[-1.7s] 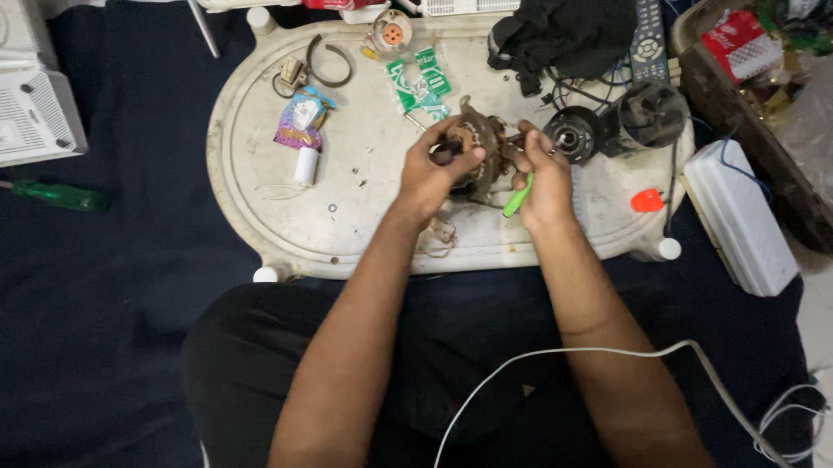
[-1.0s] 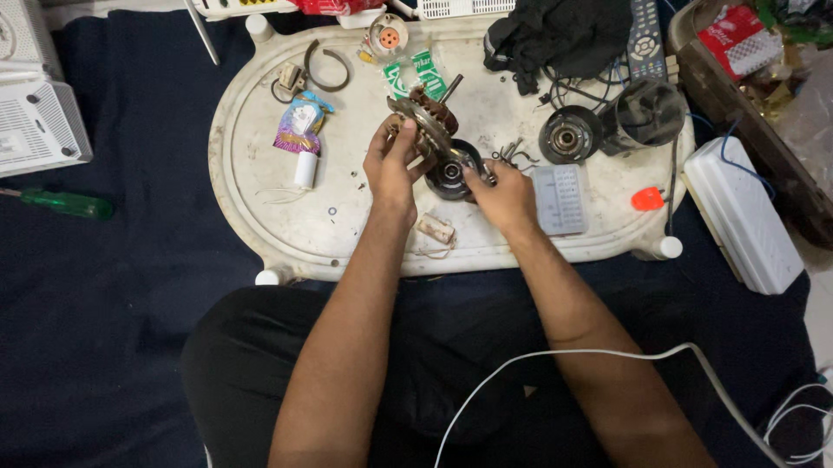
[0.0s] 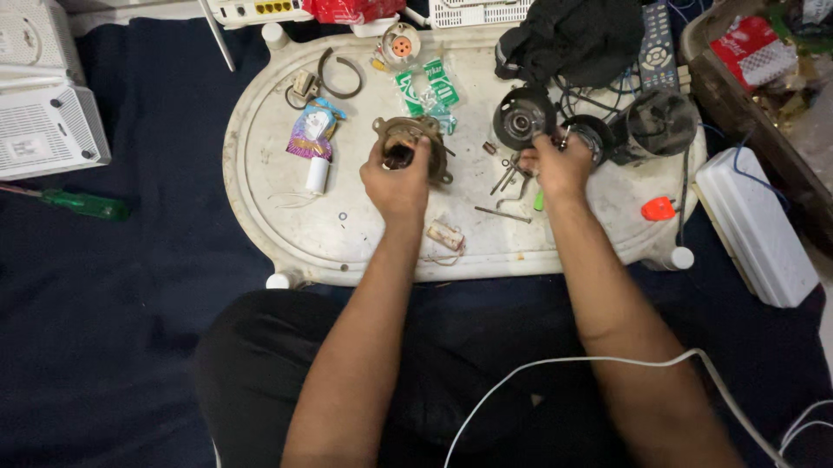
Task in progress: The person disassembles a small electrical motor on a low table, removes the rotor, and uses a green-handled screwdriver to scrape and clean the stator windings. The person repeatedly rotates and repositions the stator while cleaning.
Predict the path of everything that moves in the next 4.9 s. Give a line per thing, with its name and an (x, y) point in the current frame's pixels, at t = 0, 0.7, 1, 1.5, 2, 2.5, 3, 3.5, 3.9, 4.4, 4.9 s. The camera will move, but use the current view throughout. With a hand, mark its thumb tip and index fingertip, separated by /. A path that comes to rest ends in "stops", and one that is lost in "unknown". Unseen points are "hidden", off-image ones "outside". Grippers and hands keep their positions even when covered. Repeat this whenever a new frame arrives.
motor stator with copper windings: (410, 148) (448, 153) (460, 157) (467, 163) (467, 165) (466, 167) (467, 174) (461, 169) stops
metal rotor with shaft: (400, 155) (440, 159) (455, 164) (470, 159) (470, 163) (499, 134) (460, 138) (382, 160) stops
left hand: (427, 139)/(390, 139) (467, 159)/(427, 132) (478, 171)/(443, 130) (452, 181)/(449, 149) (450, 178)/(452, 152) (454, 177)/(452, 146) (438, 146)/(438, 144) (375, 168)/(374, 171) (383, 174)/(369, 168) (386, 185)/(357, 171) (423, 176)/(404, 129)
right hand: (538, 135)/(544, 131) (502, 142)/(499, 140) (488, 152)/(486, 146) (499, 170)/(504, 153) (460, 184)/(473, 138) (505, 135)/(507, 122) (494, 145)/(485, 141) (464, 192)/(475, 163) (464, 200)/(473, 175) (463, 200)/(472, 175) (477, 191)/(483, 161)

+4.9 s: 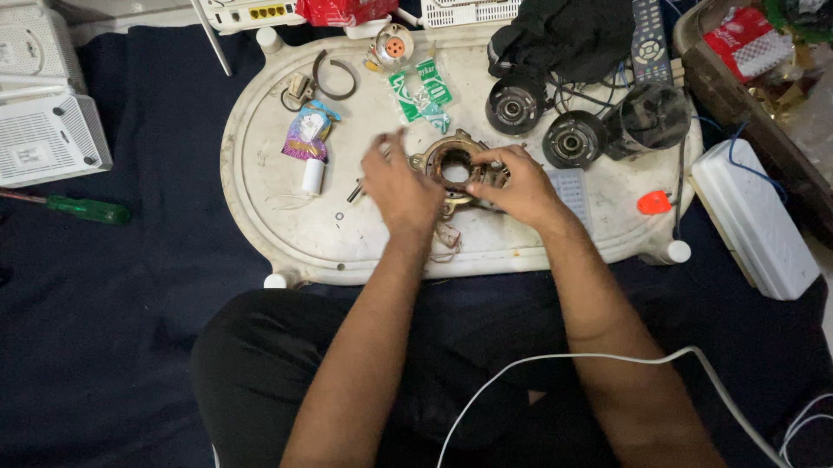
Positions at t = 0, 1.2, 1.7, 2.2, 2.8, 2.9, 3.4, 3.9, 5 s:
left hand: (419, 177)/(399, 131) (425, 165)/(421, 159) (431, 163)/(432, 150) (447, 179)/(437, 138) (444, 177)/(433, 139) (444, 176)/(435, 139) (455, 170)/(434, 145) (431, 158)/(411, 157) (429, 171)/(426, 149)
right hand: (471, 192)/(477, 162) (473, 159)/(480, 143) (494, 148)/(501, 121) (496, 146)/(494, 135) (487, 158)/(483, 135) (488, 158)/(484, 135) (500, 151)/(493, 136) (476, 166)/(477, 159) (475, 172)/(474, 155)

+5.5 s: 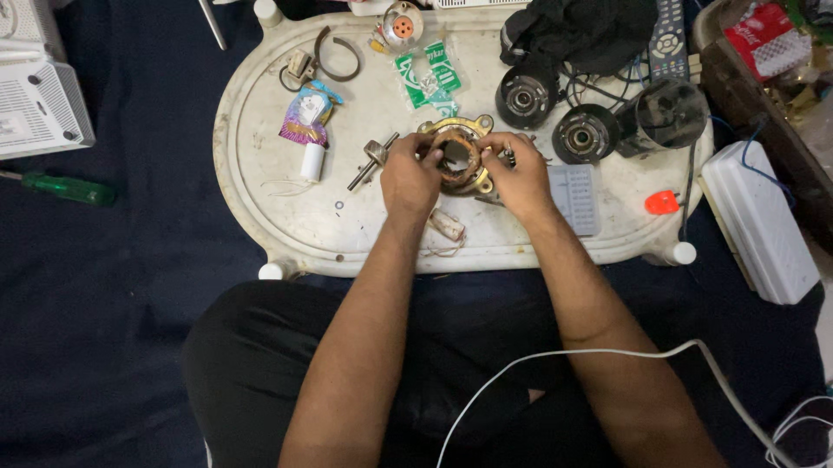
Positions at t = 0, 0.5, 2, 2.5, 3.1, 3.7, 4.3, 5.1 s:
left hand: (438, 152)/(430, 142) (445, 155)/(431, 135) (446, 167)/(392, 121) (461, 168)/(421, 131) (461, 193)/(440, 123) (468, 191)/(439, 122) stops
right hand: (485, 156)/(483, 144) (479, 151)/(488, 136) (478, 156)/(483, 137) (515, 129)/(510, 123) (478, 168)/(488, 152) (486, 153)/(494, 143) (494, 156)/(495, 146) (485, 158)/(488, 150)

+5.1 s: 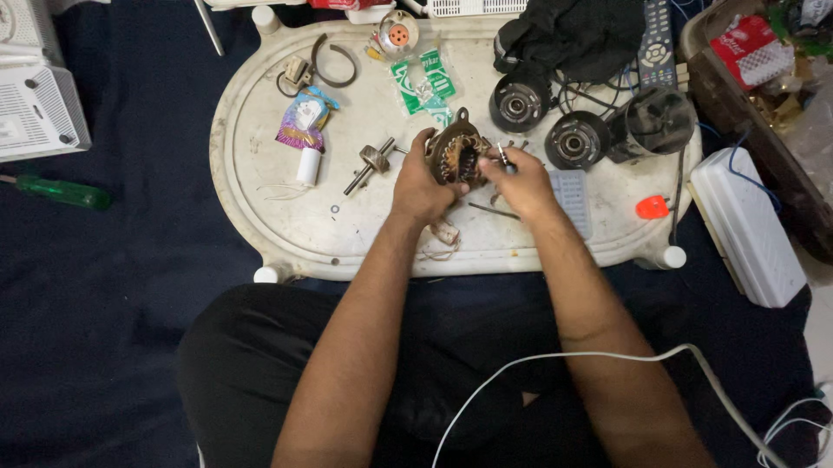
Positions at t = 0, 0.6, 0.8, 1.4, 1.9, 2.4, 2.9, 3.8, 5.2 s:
left hand: (468, 191)/(431, 128) (469, 195)/(436, 128) (469, 196)/(438, 129) (472, 181)/(441, 129) (474, 189)/(457, 131) (475, 189)/(457, 131) (476, 188)/(458, 130) (466, 183)/(447, 135) (469, 186)/(445, 137)
right hand: (482, 164)/(486, 156) (483, 164)/(488, 152) (485, 159)/(488, 143) (487, 155)/(486, 139) (496, 145)/(499, 140) (480, 167)/(472, 144) (477, 166)/(473, 143) (482, 161)/(493, 142) (478, 169)/(491, 161)

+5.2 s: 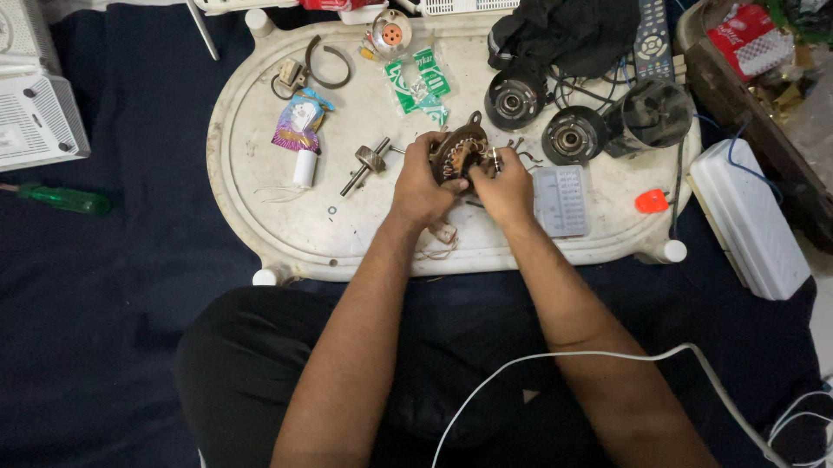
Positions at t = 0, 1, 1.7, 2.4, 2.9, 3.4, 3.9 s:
left hand: (466, 186)/(440, 137) (453, 177)/(433, 131) (457, 188)/(422, 120) (463, 194)/(423, 129) (465, 194)/(428, 127) (462, 183)/(408, 133) (463, 181)/(408, 132)
right hand: (475, 169)/(488, 161) (475, 163)/(491, 149) (470, 162)/(481, 147) (485, 153)/(485, 149) (486, 155)/(485, 151) (476, 159)/(476, 156) (474, 156)/(480, 145)

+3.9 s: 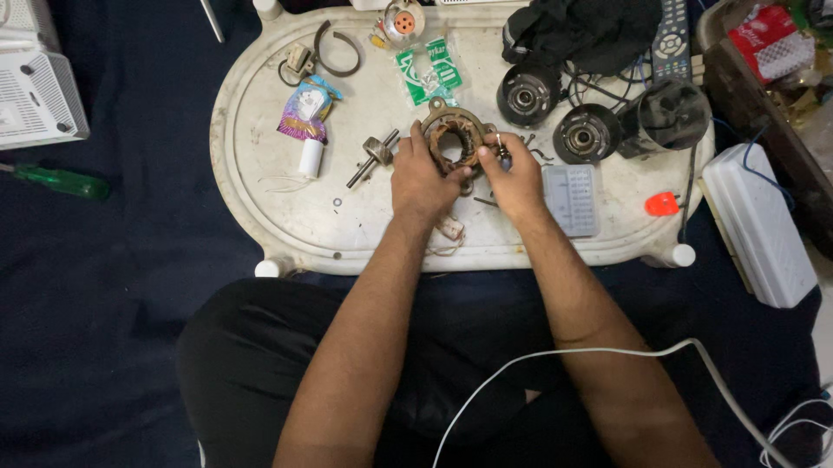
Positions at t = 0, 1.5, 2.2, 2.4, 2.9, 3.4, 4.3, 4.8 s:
left hand: (469, 175)/(414, 123) (467, 187)/(423, 120) (467, 186)/(424, 120) (466, 186)/(424, 119) (463, 186)/(424, 119) (466, 187)/(422, 121) (449, 186)/(419, 119) (467, 175)/(433, 133)
right hand: (480, 150)/(488, 139) (485, 163)/(490, 147) (475, 159)/(488, 149) (475, 160)/(487, 151) (467, 167)/(487, 151) (481, 155)/(485, 149) (484, 163)/(484, 143) (498, 153)/(493, 135)

